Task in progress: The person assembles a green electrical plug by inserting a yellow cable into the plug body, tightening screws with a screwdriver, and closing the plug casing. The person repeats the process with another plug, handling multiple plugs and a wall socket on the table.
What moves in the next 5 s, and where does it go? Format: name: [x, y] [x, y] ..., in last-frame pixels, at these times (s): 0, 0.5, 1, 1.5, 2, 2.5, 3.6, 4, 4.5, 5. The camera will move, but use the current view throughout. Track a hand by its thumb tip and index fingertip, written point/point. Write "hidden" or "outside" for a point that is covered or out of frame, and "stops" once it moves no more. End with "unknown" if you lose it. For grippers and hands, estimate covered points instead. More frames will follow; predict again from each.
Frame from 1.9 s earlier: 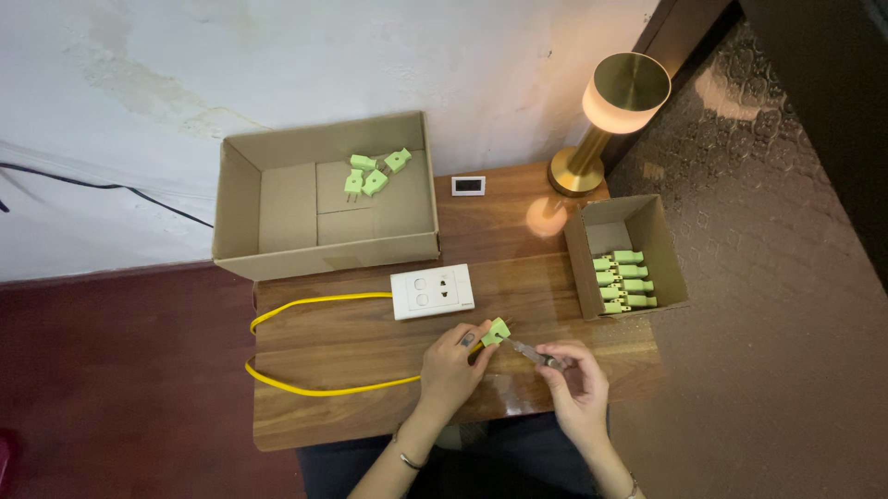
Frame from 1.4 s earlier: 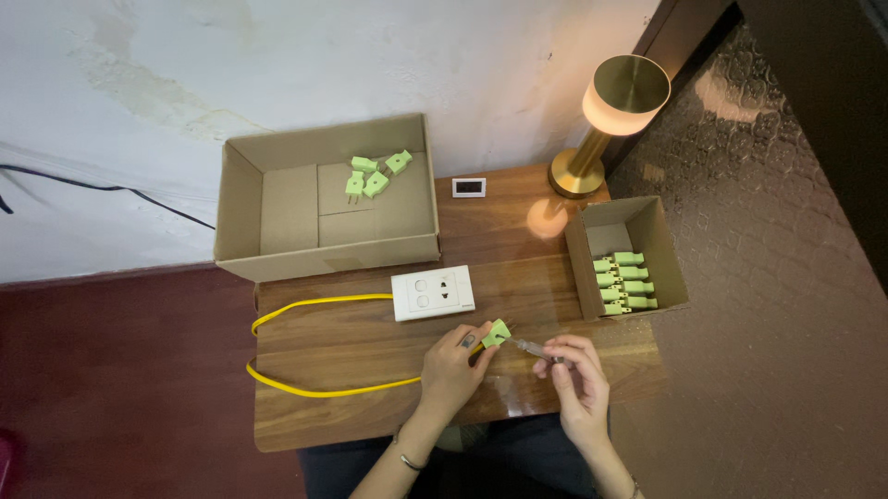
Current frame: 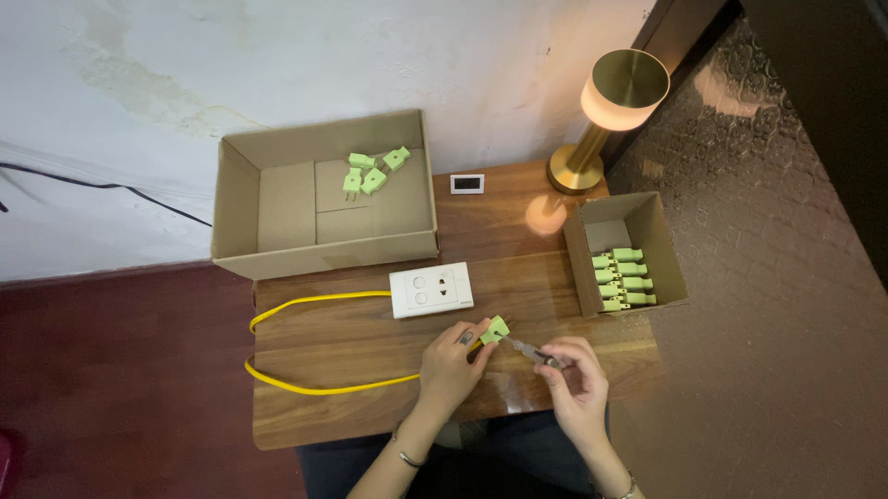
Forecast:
clear-handled screwdriver: [530, 352] [529, 352] [532, 351] [531, 351] [530, 353] [531, 354] [533, 349] [572, 330] [574, 315] [569, 317]
right hand: [542, 365]/[543, 352] [546, 370]/[542, 357] [547, 363]/[549, 353] [552, 367]/[541, 357] [548, 364]/[543, 358] [535, 368]/[536, 368] [558, 359]/[544, 350] [578, 355]/[577, 351] [580, 349]/[579, 337] [509, 355]/[506, 329]

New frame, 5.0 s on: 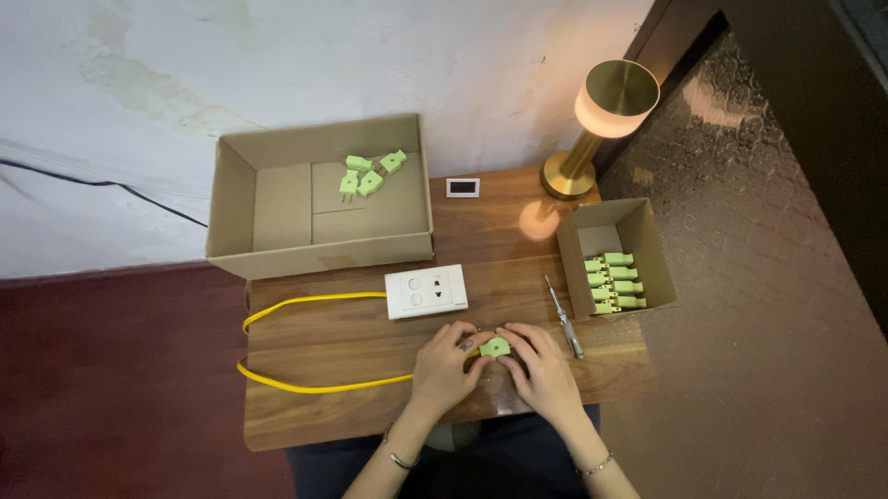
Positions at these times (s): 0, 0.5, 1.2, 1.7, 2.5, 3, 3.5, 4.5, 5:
green plug cover: [495, 347] [494, 344] [491, 342] [496, 329] [495, 315] [492, 318] [490, 304] stops
left hand: [491, 357]/[489, 337] [481, 364]/[477, 339] [471, 348]/[467, 349] stops
right hand: [502, 356]/[499, 330] [499, 352]/[496, 330] [496, 357]/[490, 333] [497, 343]/[493, 317] [502, 321]/[493, 309] [498, 324]/[489, 316] [499, 318]/[492, 309] [516, 336]/[509, 332] [511, 337]/[507, 337]

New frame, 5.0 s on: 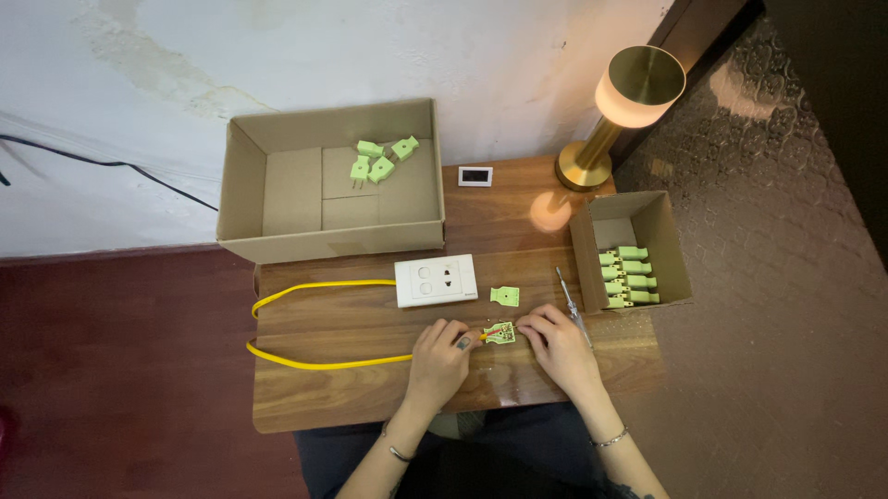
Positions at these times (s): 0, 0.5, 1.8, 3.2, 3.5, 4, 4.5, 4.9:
left hand: [482, 340]/[475, 339] [481, 341]/[474, 340] [481, 341]/[475, 341] [454, 326]/[458, 322] [446, 318]/[445, 326] [439, 318]/[436, 327] stops

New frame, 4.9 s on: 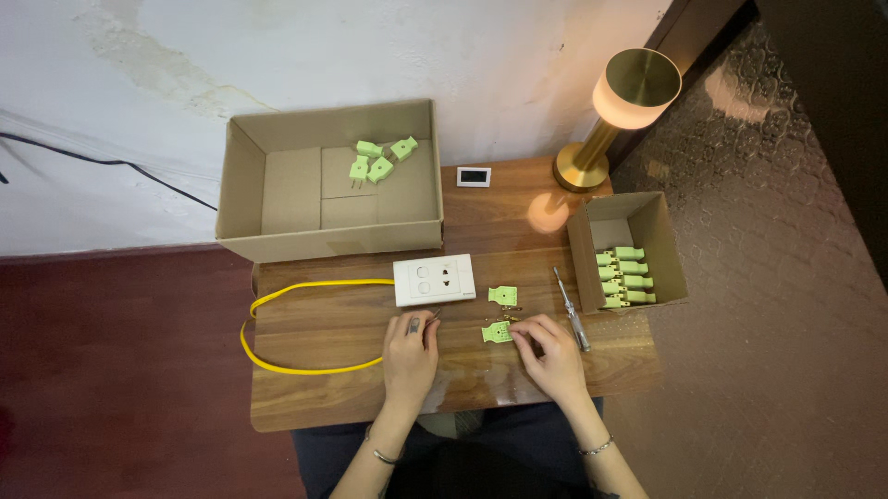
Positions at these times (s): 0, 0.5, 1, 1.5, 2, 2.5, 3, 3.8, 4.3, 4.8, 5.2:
brass plug pin: [512, 309] [512, 309] [512, 309] [512, 309] [512, 309] [512, 309] [512, 309] [512, 309] [510, 309] [507, 331] [507, 331]
brass plug pin: [509, 319] [509, 319] [509, 319] [509, 318] [511, 324] [506, 338] stops
left hand: [434, 322]/[431, 321] [436, 325]/[429, 317] [491, 346]/[486, 329] [493, 344]/[488, 330] [482, 345]/[485, 331] [491, 348]/[488, 331] stops
right hand: [513, 336]/[508, 332] [513, 336]/[508, 332] [518, 328]/[514, 326] [519, 325]/[515, 320] [520, 328]/[516, 325] [513, 338]/[511, 337] [512, 342]/[509, 340] [520, 328]/[517, 324] [522, 316]/[519, 312] [515, 334]/[512, 331] [515, 333]/[512, 331]

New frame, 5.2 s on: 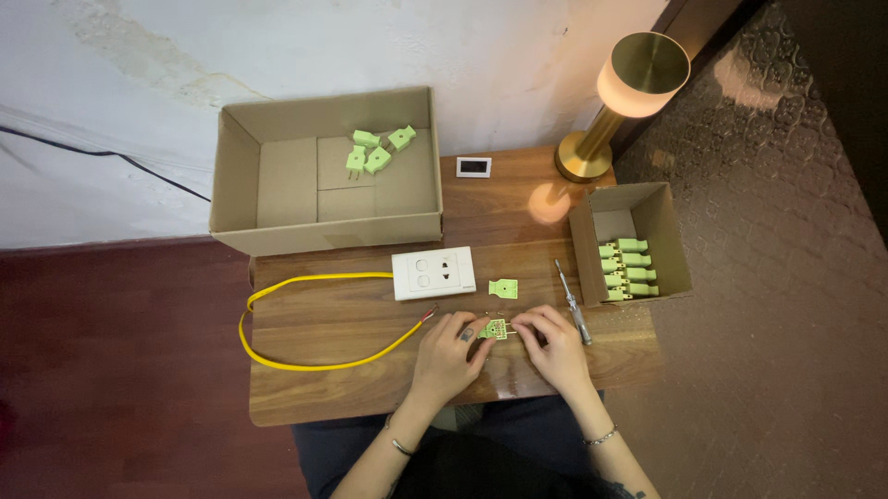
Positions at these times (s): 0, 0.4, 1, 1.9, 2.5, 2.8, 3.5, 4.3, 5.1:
green plug cover: [504, 288] [504, 288] [504, 288] [504, 287] [509, 293] [508, 293] [501, 323] [495, 329] [494, 334]
left hand: [492, 340]/[489, 323] [493, 341]/[489, 323] [492, 340]/[488, 323] [491, 341]/[490, 323] [492, 340]/[490, 322] [493, 341]/[490, 323] [476, 346]/[485, 313] [478, 343]/[485, 326] [490, 340]/[484, 330]
right hand: [516, 326]/[513, 325] [513, 328]/[508, 326] [505, 334]/[501, 325] [506, 296]/[511, 278] [513, 306]/[511, 287] [513, 306]/[511, 283] [505, 337]/[501, 311] [499, 344]/[496, 321] [505, 345]/[499, 329]

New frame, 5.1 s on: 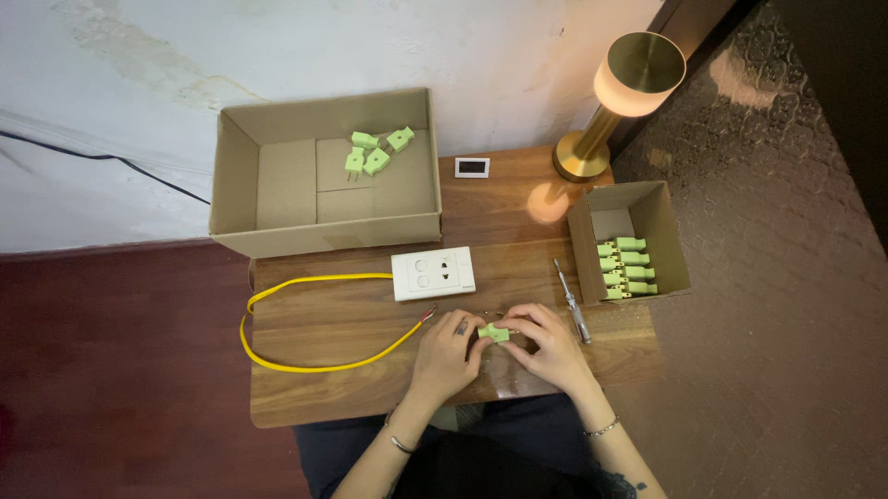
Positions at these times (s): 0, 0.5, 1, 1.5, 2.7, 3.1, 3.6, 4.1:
small screw: [487, 313] [487, 313] [487, 313] [486, 312] [497, 333] hidden hidden hidden
left hand: [490, 339]/[483, 329] [488, 344]/[482, 342] [479, 328]/[484, 324] [483, 319]/[485, 317] [490, 341]/[489, 335] [493, 345]/[495, 337] stops
right hand: [505, 344]/[499, 328] [504, 348]/[504, 338] [505, 345]/[507, 342] stops

